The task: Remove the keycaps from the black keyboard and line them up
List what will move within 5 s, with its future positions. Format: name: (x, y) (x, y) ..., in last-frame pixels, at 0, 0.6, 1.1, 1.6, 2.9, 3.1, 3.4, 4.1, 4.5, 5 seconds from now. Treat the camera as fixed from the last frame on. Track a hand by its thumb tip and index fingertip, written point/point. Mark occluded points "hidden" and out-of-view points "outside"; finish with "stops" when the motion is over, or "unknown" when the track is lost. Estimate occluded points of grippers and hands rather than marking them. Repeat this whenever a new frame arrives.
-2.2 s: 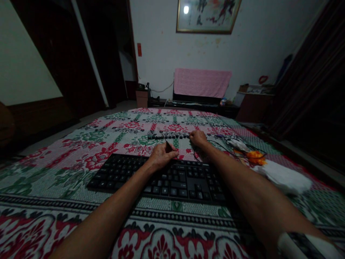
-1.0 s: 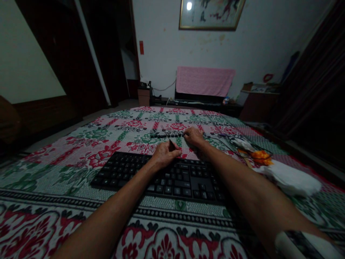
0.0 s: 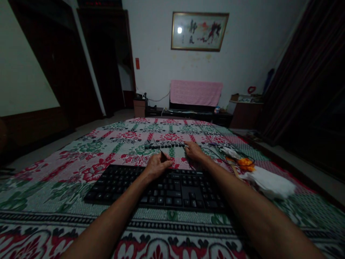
black keycap: hidden hidden hidden hidden (175, 167) (175, 168) (177, 168) (186, 146) stops
right hand: (187, 148)/(184, 144) (198, 161)/(193, 159) (195, 161)/(191, 163) (193, 165)/(189, 167) (179, 169)/(173, 165) (178, 170)/(172, 168) (181, 168)/(178, 168) (189, 146)/(187, 146) stops

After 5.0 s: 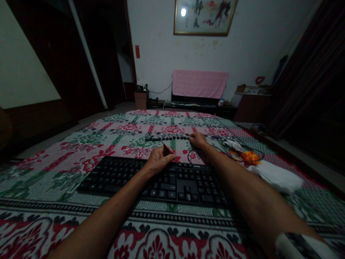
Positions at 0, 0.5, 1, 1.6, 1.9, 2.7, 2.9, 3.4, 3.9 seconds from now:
thin dark prying tool: (166, 150) (167, 150) (174, 153) (172, 151) (171, 149) stops
black keycap: hidden hidden hidden hidden hidden (179, 160) (180, 159) (187, 148) (192, 139)
left hand: (176, 155)/(173, 153) (178, 157)/(175, 155) (181, 161)/(180, 159) (181, 158)/(178, 155) (182, 156)/(178, 154) stops
right hand: (191, 139)/(189, 138) (192, 142)/(187, 140) (192, 156)/(186, 155) (191, 156)/(185, 155) (187, 157)/(182, 156) (183, 162)/(180, 161) (183, 161)/(181, 161) (188, 148)/(187, 148) (194, 139)/(193, 139)

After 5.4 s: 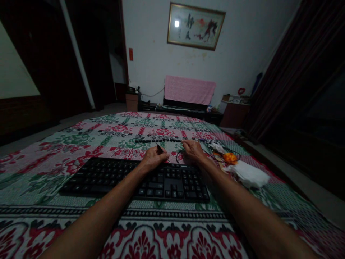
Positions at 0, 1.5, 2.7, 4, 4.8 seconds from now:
thin dark prying tool: (160, 149) (161, 153) (165, 156) (169, 155) (165, 153)
left hand: (169, 155)/(166, 153) (171, 159)/(166, 157) (175, 163)/(171, 160) (175, 162)/(173, 160) (175, 159)/(172, 156)
right hand: (185, 144)/(181, 144) (189, 161)/(185, 162) (188, 160)/(185, 166) (187, 160)/(184, 166) (179, 165)/(175, 162)

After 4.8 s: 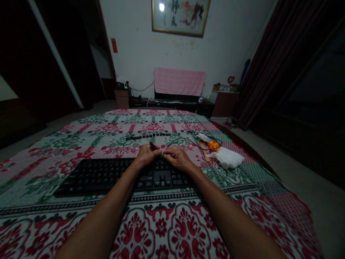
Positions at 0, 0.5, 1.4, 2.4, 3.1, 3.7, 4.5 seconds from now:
black keycap: (162, 156) (163, 156) (173, 133) stops
right hand: (166, 156)/(162, 154) (165, 156)/(164, 157) (173, 132)/(173, 132) (174, 133)/(174, 135) (175, 144)/(172, 147) (177, 148)/(172, 148) (175, 149)/(171, 149)

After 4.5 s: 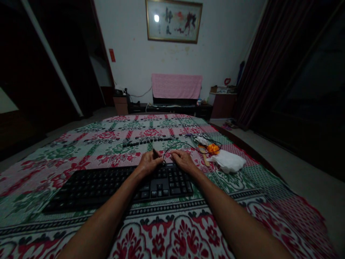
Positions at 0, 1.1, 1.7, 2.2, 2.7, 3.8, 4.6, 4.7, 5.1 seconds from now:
thin dark prying tool: (156, 154) (151, 153) (153, 153) (153, 153) (153, 153) (137, 153) (128, 154) (136, 153) (143, 157)
black keycap: hidden (168, 150) (174, 138) stops
left hand: (163, 159)/(161, 157) (163, 155)/(159, 153) (163, 156)/(160, 155) (163, 156)/(160, 155) (163, 156)/(160, 155) (150, 158)/(146, 156) (139, 157)/(136, 155) (146, 157)/(143, 155) (152, 161)/(150, 159)
right hand: (173, 155)/(168, 155) (170, 150)/(168, 151) (175, 139)/(175, 140) (175, 139)/(174, 139) (177, 136)/(175, 139) (180, 157)/(175, 158) (181, 157)/(177, 157) stops

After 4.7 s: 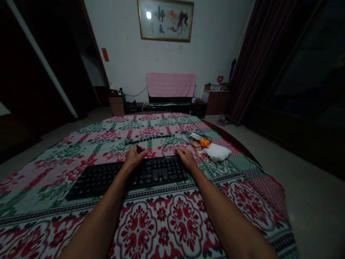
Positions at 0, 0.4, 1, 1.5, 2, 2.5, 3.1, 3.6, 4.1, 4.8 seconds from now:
thin dark prying tool: (139, 149) (145, 152) (166, 151) (171, 153) (173, 153) (173, 152) (170, 152) (173, 151) (177, 152) (177, 150)
left hand: (147, 152)/(144, 151) (153, 155)/(151, 153) (173, 157)/(171, 154) (177, 159)/(176, 156) (177, 158)/(177, 155) (177, 157)/(177, 154) (176, 158)/(176, 155) (177, 158)/(178, 157) (178, 159)/(179, 160) (183, 156)/(178, 160)

